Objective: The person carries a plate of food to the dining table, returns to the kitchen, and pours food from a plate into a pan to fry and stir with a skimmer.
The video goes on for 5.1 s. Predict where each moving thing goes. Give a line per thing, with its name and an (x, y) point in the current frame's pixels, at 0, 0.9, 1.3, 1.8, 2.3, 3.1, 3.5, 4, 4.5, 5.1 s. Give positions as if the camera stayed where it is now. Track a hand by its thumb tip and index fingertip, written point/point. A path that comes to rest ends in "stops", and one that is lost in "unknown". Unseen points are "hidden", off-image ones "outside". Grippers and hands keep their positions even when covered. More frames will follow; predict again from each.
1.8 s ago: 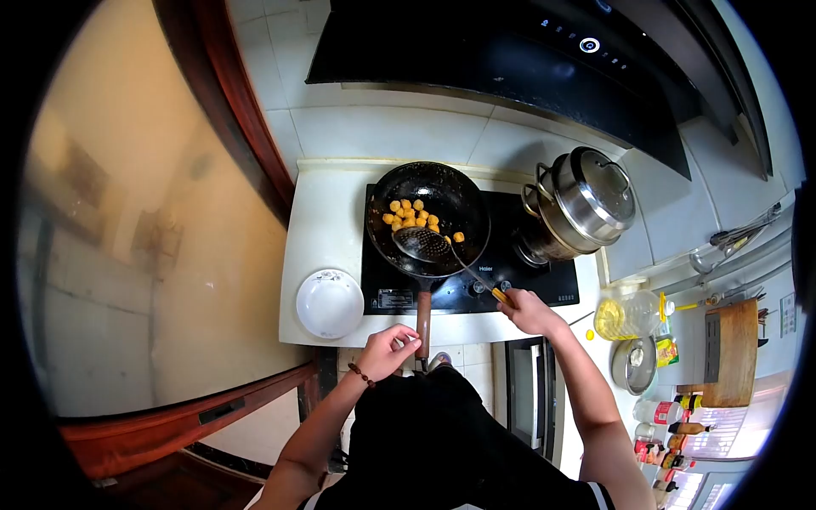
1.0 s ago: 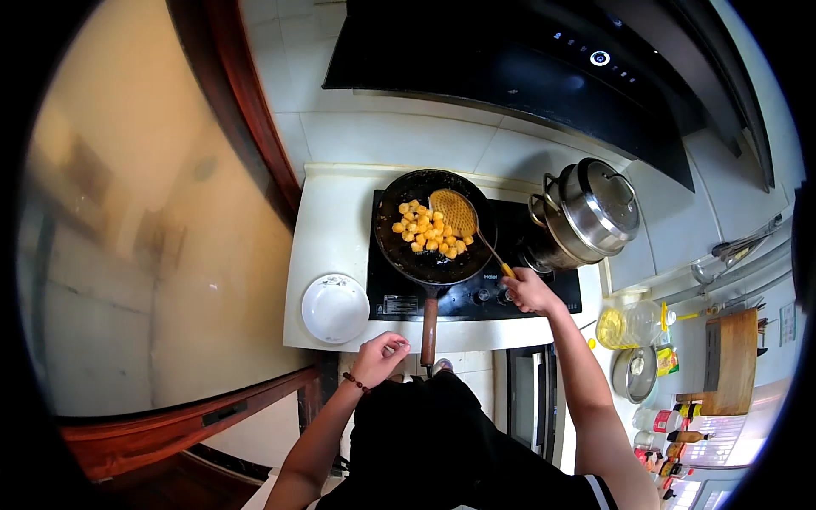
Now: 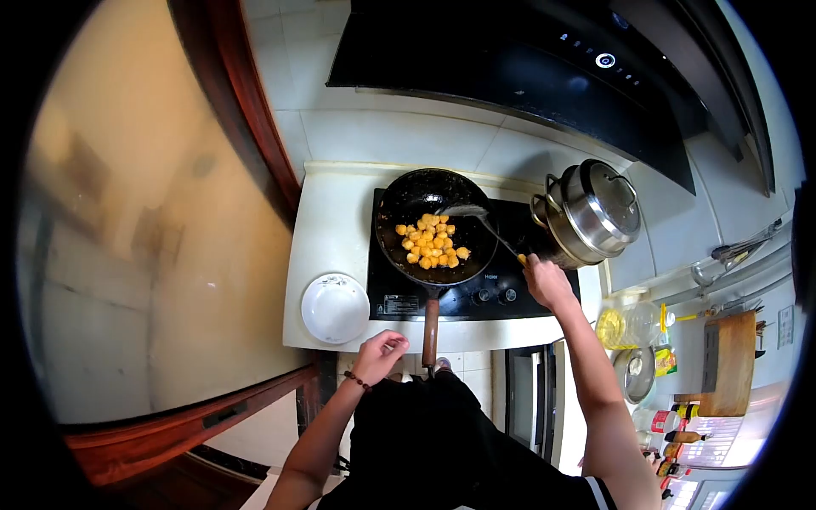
metal skimmer with yellow handle: (485, 223) (467, 263) (475, 204) (481, 233) (457, 235) (435, 253) (420, 236) (427, 243) (421, 232) (422, 235)
black wok with wooden handle: (436, 228) (436, 228) (436, 228) (436, 228) (436, 228) (440, 228) (443, 197) (456, 236) (453, 224) (461, 218)
left hand: (406, 343)/(404, 340) (412, 342)/(411, 339) (407, 343)/(405, 339) (397, 347)/(396, 344) (451, 308)/(453, 307) (414, 324)/(419, 322) (392, 316)/(400, 313) (390, 333)/(398, 329) (384, 324)/(392, 320) (386, 330)/(396, 326)
right hand: (527, 270)/(534, 265) (522, 313)/(528, 310) (508, 256)/(515, 254) (518, 281)/(524, 275) (468, 304)/(474, 295) (424, 318)/(425, 326) (445, 294)/(454, 301) (455, 345)/(462, 351) (453, 331)/(466, 336) (458, 335)/(470, 339)

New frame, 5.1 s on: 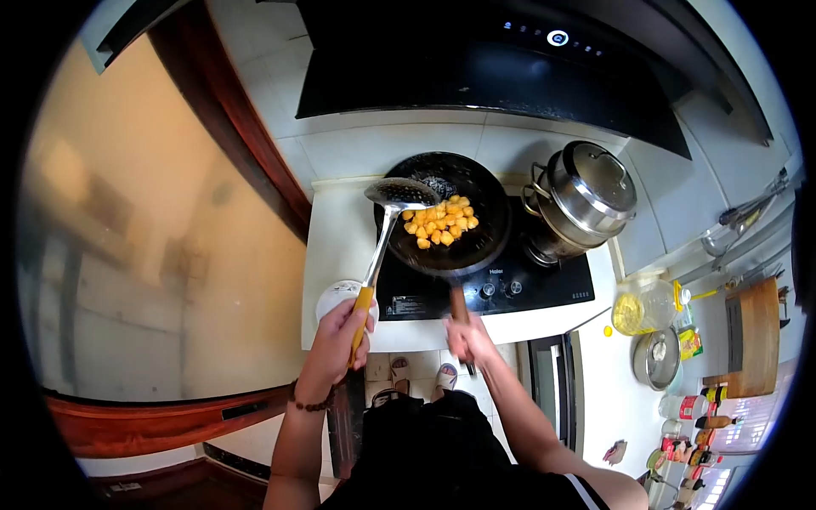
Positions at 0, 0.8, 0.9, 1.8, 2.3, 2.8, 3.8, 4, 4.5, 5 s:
metal skimmer with yellow handle: (388, 229) (400, 249) (399, 250) (423, 252) (442, 255) (461, 253) (462, 253) (466, 252) (463, 238) (473, 217)
black wok with wooden handle: (445, 214) (438, 228) stops
left hand: (361, 313)/(373, 311) (383, 313)/(393, 312) (384, 313)/(394, 312) (406, 312)/(414, 310) (430, 306)/(436, 304) (439, 306)/(444, 301) (440, 303)/(446, 298) (449, 308)/(453, 304) (477, 299)/(476, 291) (437, 312)/(438, 311)
right hand: (445, 323)/(458, 326) (433, 324)/(442, 323) (433, 324)/(443, 323) (441, 315)/(440, 321) (496, 298)/(497, 282) (500, 299)/(499, 296) (504, 306)/(513, 296) (505, 332)/(504, 328) (475, 327)/(478, 303) (487, 271)/(493, 252)

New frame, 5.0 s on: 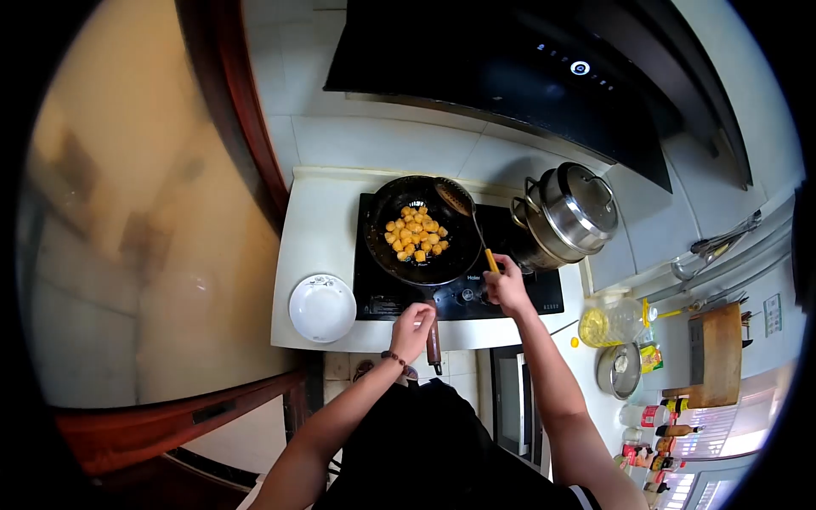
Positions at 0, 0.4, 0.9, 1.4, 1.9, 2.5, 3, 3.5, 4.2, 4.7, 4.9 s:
metal skimmer with yellow handle: (474, 221) (460, 217) (486, 225) (476, 261) (467, 205) (446, 226) (448, 211) (473, 227) (456, 269) (460, 223) (440, 235)
left hand: (432, 312)/(431, 312) (441, 337)/(428, 327) (445, 333)/(429, 329) (439, 330)/(428, 328) (429, 326)/(425, 323) (422, 324)/(420, 323) (425, 326)/(423, 326) (430, 332)/(426, 330) (428, 338)/(426, 336) stops
right hand: (485, 274)/(489, 258) (483, 265)/(480, 246) (530, 264)/(519, 247) (542, 286)/(526, 268) (508, 247)/(502, 226) (493, 269)/(488, 250) (485, 259)/(483, 237) (495, 280)/(498, 259) (526, 316)/(513, 290) (506, 277)/(499, 252) (493, 283)/(482, 255)

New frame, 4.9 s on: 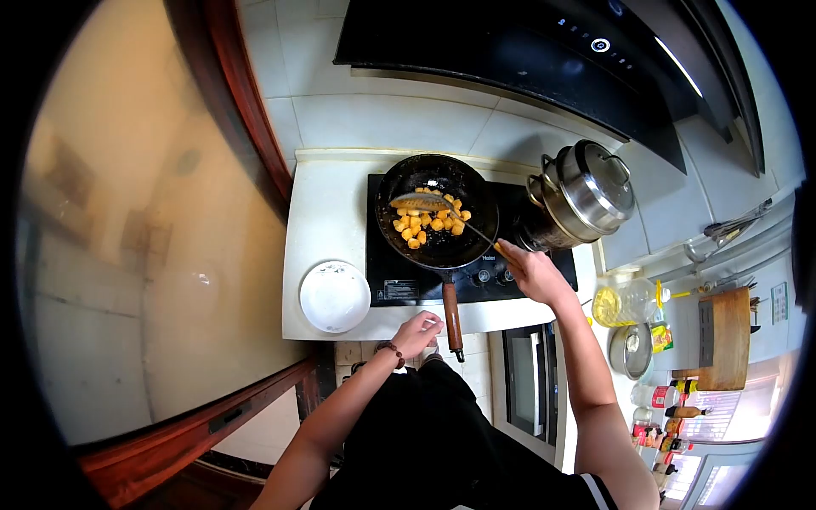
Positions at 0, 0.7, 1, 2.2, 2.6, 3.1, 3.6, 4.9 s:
metal skimmer with yellow handle: (459, 218) (476, 227) (475, 236) (500, 219) (499, 189) (506, 205) (492, 209) (462, 187)
left hand: (441, 325)/(438, 322) (443, 324)/(439, 323) (438, 324)/(437, 322) (443, 318)/(440, 315) (457, 316)/(438, 304) (463, 320)/(443, 312) (455, 312)/(434, 302) (456, 315)/(438, 302)
right hand: (515, 268)/(504, 239) (538, 280)/(525, 251) (550, 278)/(529, 252) (553, 283)/(546, 256) (528, 241)/(524, 218) (534, 253)/(530, 230) (536, 254)/(526, 230) (533, 220)/(510, 197)

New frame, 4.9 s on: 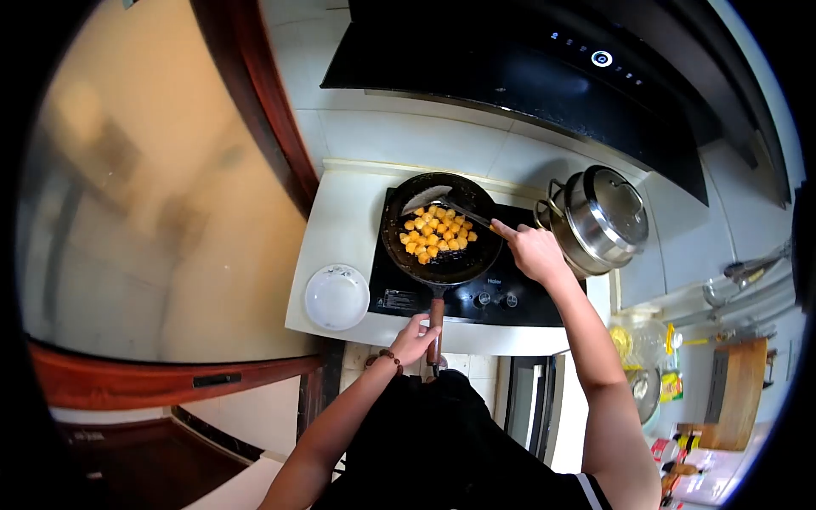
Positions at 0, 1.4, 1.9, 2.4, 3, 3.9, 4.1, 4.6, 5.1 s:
metal skimmer with yellow handle: (450, 205) (433, 243) (484, 237) (486, 224) (510, 229) (502, 235) (499, 233) (484, 249) (492, 281)
left hand: (438, 329)/(427, 315) (414, 322)/(409, 311) (425, 331)/(421, 319) (436, 322)/(428, 310) (429, 307)/(429, 298) (409, 317)/(409, 303) (403, 308)/(406, 293) (382, 313)/(385, 308) (407, 332)/(412, 330)
right hand: (520, 244)/(498, 219) (455, 302)/(461, 285) (485, 297)/(497, 276) (494, 283)/(504, 264) (518, 298)/(523, 277) (511, 304)/(516, 283) (505, 302)/(512, 280) (476, 324)/(488, 305) (469, 365)/(486, 346)

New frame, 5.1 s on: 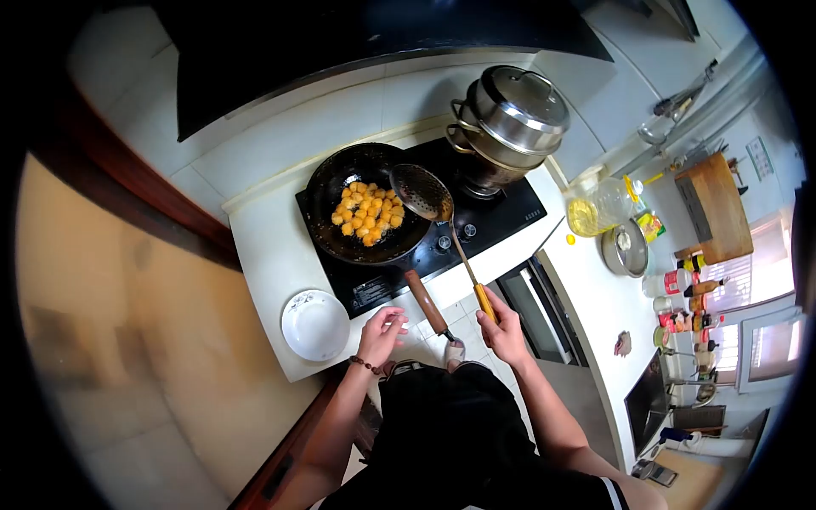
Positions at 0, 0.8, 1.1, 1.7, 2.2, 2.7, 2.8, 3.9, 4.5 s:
metal skimmer with yellow handle: (450, 227) (534, 249) (538, 258) (525, 255) (474, 217) (440, 207) (438, 209) (411, 189) (397, 195)
left hand: (401, 319)/(403, 314) (525, 339)/(521, 331) (524, 348)/(519, 342) (497, 353)/(494, 346) (420, 329)/(411, 321) (424, 308)/(413, 302) stops
right hand: (478, 315)/(481, 288) (564, 320)/(557, 296) (568, 326)/(559, 302) (559, 322)/(550, 298) (510, 293)/(505, 265) (471, 268)/(468, 245) (467, 268)/(465, 245) (441, 240)/(441, 217) (473, 217)/(451, 198)

